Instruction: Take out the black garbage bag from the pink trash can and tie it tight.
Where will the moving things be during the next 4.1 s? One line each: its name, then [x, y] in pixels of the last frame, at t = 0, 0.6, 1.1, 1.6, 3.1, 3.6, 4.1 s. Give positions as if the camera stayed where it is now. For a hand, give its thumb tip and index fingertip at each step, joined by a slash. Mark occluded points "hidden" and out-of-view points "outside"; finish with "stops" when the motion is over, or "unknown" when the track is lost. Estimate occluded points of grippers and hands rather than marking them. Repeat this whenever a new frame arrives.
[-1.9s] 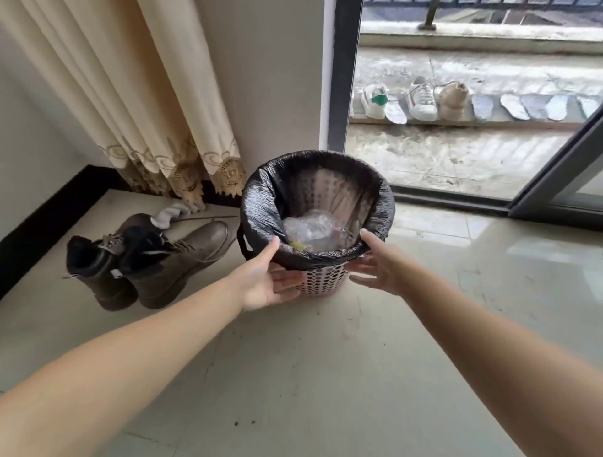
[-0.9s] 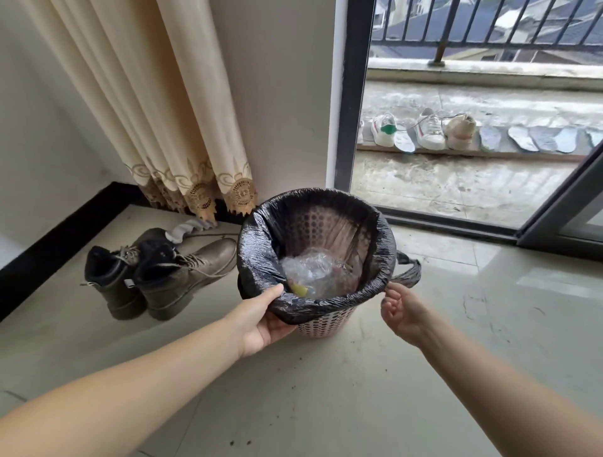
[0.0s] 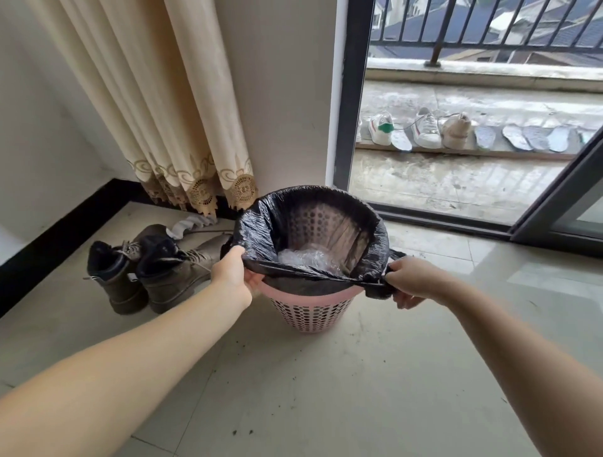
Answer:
black garbage bag: [312, 242] [304, 262] [307, 263] [316, 273] [316, 284] [311, 292] [332, 202]
pink perforated trash can: [312, 278] [312, 278] [312, 278] [312, 278] [312, 278] [309, 275] [290, 256]
left hand: [244, 248]/[247, 251] [308, 247]/[319, 246] [253, 237]/[254, 229] [294, 267]/[322, 255] [306, 258]/[326, 253] [243, 281]/[235, 271] [246, 276]/[244, 267]
right hand: [394, 278]/[388, 288] [302, 282]/[307, 267] [356, 266]/[347, 276] [334, 263]/[325, 268] [322, 250]/[328, 218] [340, 243]/[329, 245] [391, 157]/[379, 153]

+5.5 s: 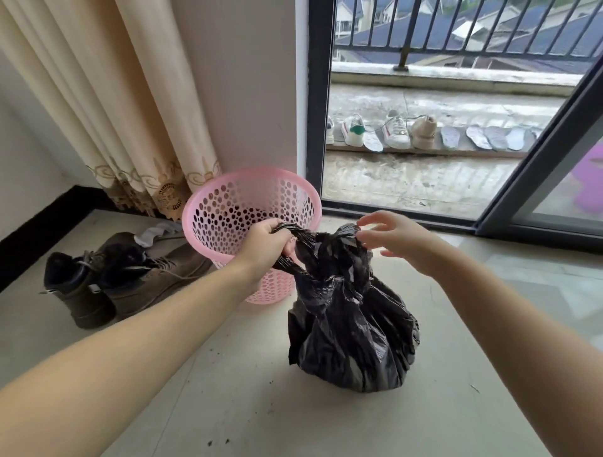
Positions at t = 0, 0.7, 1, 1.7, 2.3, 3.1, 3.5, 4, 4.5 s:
black garbage bag: [349, 316] [350, 308] [343, 304] [325, 315] [324, 320] [319, 330] [323, 351] [318, 351] [316, 348]
left hand: [284, 242]/[288, 245] [315, 194]/[322, 189] [317, 165]/[327, 176] [327, 216]/[314, 229] [340, 263]/[345, 256] [309, 232]/[308, 239] [262, 316]/[249, 311] [221, 311]/[221, 318] [338, 256]/[324, 227]
right hand: [354, 235]/[353, 227] [374, 174]/[357, 183] [334, 238]/[325, 189] [332, 195]/[335, 213] [341, 204]/[331, 222] [332, 220]/[324, 220] [406, 275]/[411, 286] [426, 279]/[421, 291] [327, 243]/[318, 257]

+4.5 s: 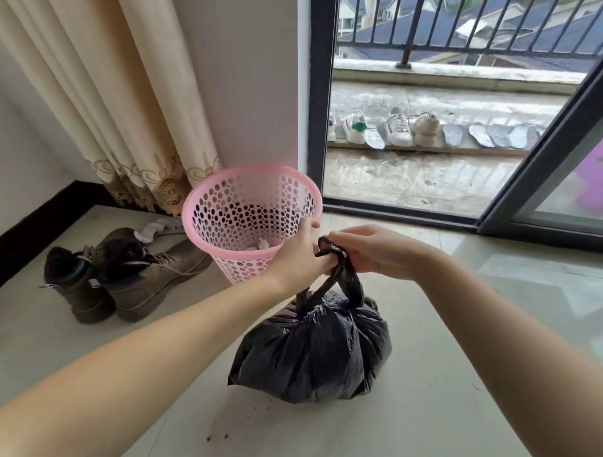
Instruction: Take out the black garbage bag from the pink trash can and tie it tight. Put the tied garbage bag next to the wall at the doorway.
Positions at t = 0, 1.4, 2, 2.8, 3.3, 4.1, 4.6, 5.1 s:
black garbage bag: [316, 344] [337, 307] hidden hidden hidden hidden hidden hidden
left hand: [338, 252]/[324, 222] [372, 252]/[344, 258] unknown
right hand: [327, 238]/[318, 252] [391, 247]/[407, 261] unknown

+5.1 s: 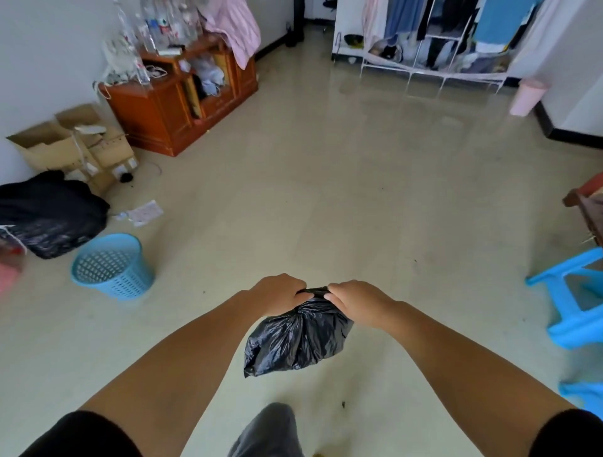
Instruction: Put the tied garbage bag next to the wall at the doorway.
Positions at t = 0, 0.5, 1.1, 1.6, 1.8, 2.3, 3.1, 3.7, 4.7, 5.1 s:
black garbage bag: [298, 335] [293, 190] [326, 114] [332, 82] [333, 68] [334, 47] [309, 24] [310, 14] outside outside
left hand: [311, 290]/[295, 298] [308, 165]/[298, 170] [333, 97]/[325, 101] [340, 67]/[333, 70] [341, 55]/[335, 59] [337, 37]/[332, 40] [313, 17]/[309, 20] [311, 7]/[309, 9] outside outside
right hand: [326, 291]/[340, 299] [319, 164]/[326, 172] [340, 95]/[346, 101] [345, 66]/[350, 71] [346, 54]/[350, 58] [341, 35]/[345, 38] [317, 16]/[319, 18] [314, 5]/[317, 9] outside outside

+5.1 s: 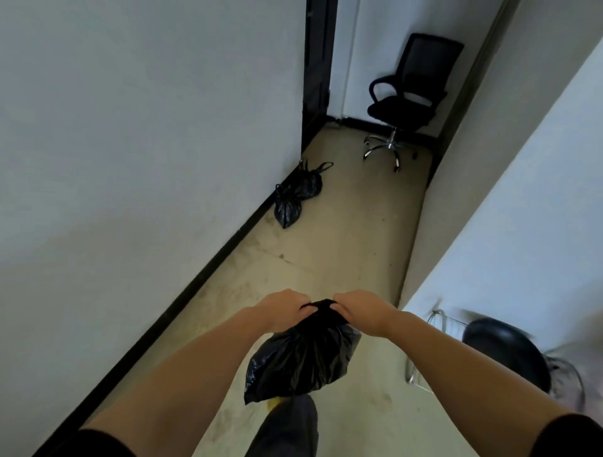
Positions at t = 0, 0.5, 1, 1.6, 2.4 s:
black garbage bag: [302, 354] [284, 233] [274, 186] [262, 173] [257, 223]
left hand: [314, 304]/[300, 313] [298, 205]/[289, 215] [278, 167]/[272, 176] [252, 159]/[258, 162] [229, 170]/[225, 173]
right hand: [330, 302]/[343, 310] [310, 202]/[318, 212] [289, 162]/[293, 169] [262, 162]/[261, 165] [262, 215]/[266, 217]

